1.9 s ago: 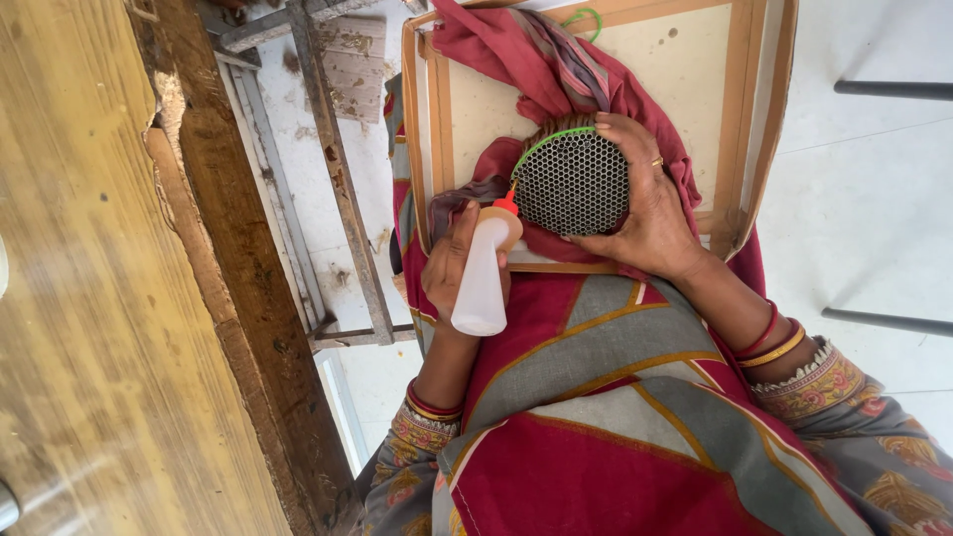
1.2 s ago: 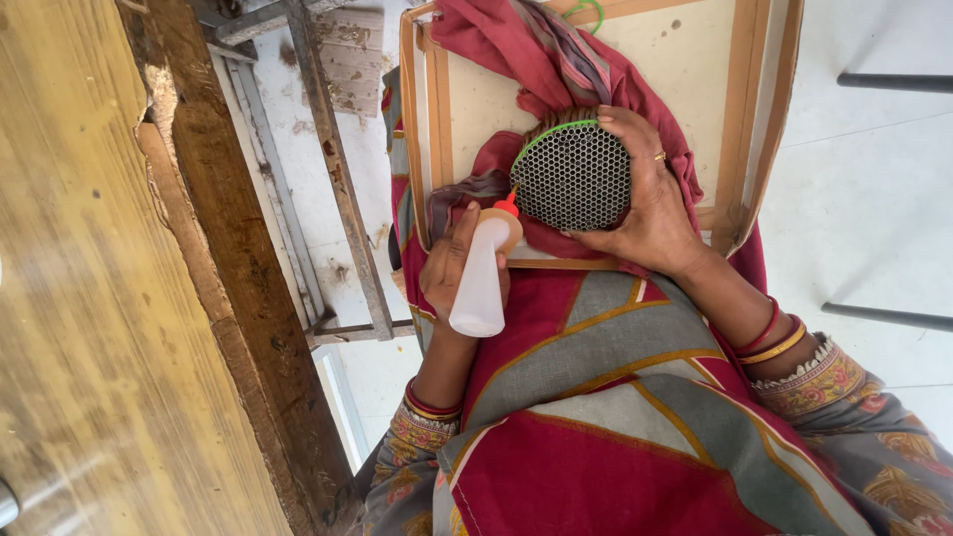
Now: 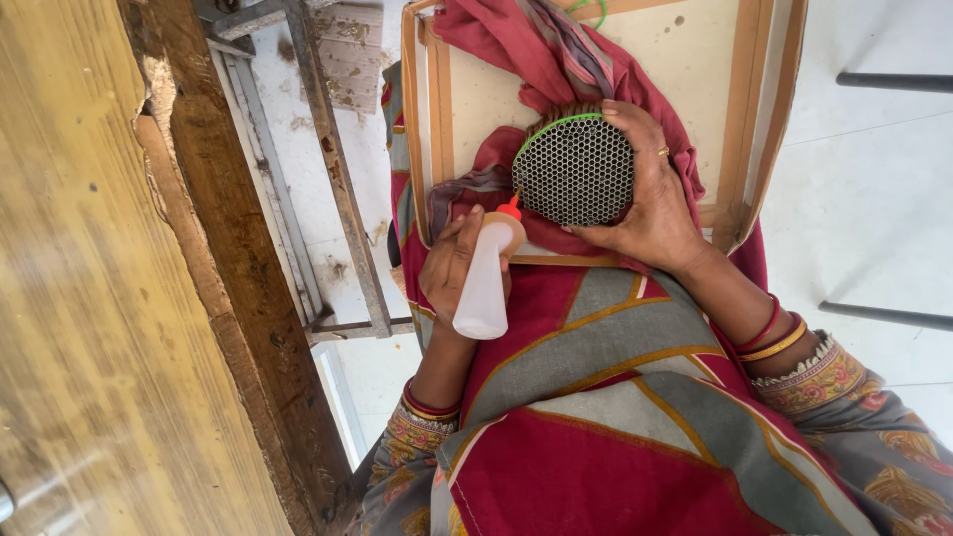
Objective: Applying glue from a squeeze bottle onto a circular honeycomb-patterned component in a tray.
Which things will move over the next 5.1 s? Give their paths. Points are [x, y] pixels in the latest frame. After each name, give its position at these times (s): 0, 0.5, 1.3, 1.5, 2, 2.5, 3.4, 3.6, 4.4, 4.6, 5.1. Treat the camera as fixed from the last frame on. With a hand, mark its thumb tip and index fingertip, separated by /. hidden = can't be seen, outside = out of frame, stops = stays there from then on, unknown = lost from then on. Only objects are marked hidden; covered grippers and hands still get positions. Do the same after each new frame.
white squeeze bottle with red nozzle: [488, 274] [489, 280] [480, 284] [464, 267] [484, 255] [485, 257] [482, 267] [483, 260] [476, 271] [494, 265] [499, 276]
left hand: [504, 245]/[472, 209] [507, 254]/[476, 217] [505, 262]/[473, 222] [480, 245]/[455, 203] [495, 226]/[471, 196] [497, 229]/[469, 196] [498, 238]/[469, 202] [495, 231]/[474, 203] [499, 246]/[472, 205] [513, 237]/[482, 197] [519, 251]/[490, 207]

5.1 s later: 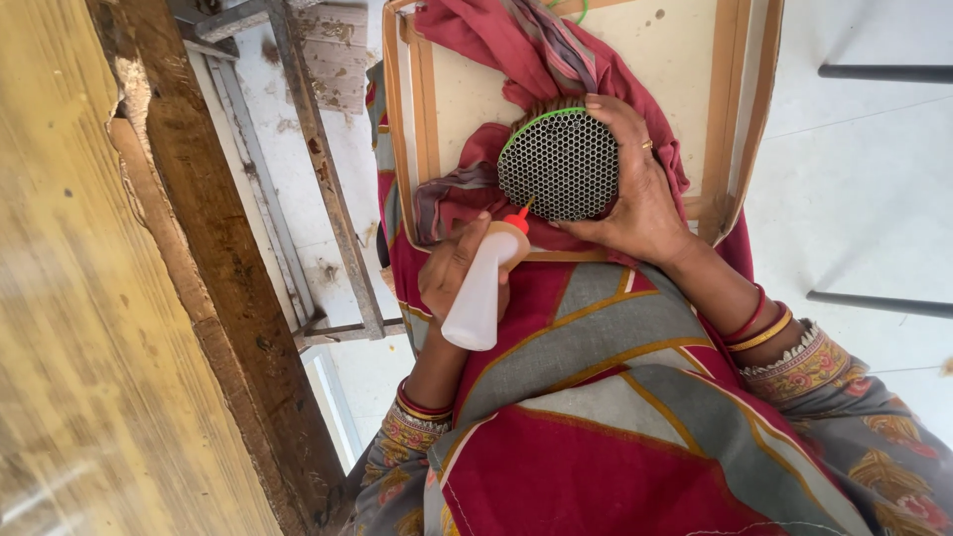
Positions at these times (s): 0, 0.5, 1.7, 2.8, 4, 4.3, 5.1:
white squeeze bottle with red nozzle: [484, 283] [499, 284] [479, 271] [534, 266] [514, 238] [532, 229] [456, 249]
left hand: [503, 257]/[473, 212] [527, 258]/[497, 218] [507, 253]/[493, 209] [558, 237]/[531, 193] [536, 211]/[504, 164] [549, 201]/[519, 160] [472, 222]/[453, 184]
right hand: [560, 221]/[592, 105] [553, 221]/[589, 106] [552, 226]/[583, 106] [553, 227]/[579, 113] stops

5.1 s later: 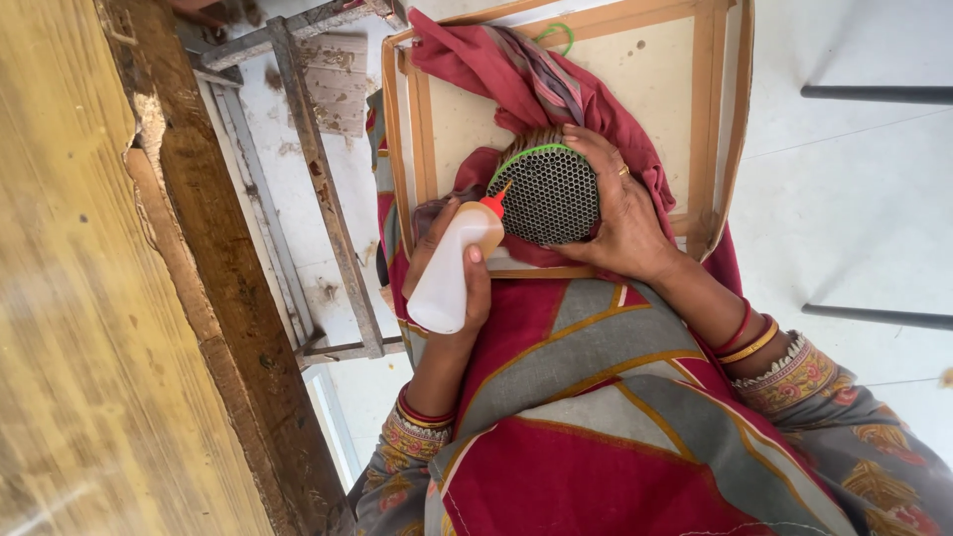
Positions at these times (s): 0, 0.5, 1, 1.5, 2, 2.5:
white squeeze bottle with red nozzle: [454, 265] [484, 266] [475, 282] [486, 280] [501, 297] [520, 303]
left hand: [470, 239]/[451, 203] [501, 235]/[473, 210] [496, 255]/[475, 222] [512, 249]/[489, 220] [531, 273]/[514, 234] [538, 273]/[525, 231]

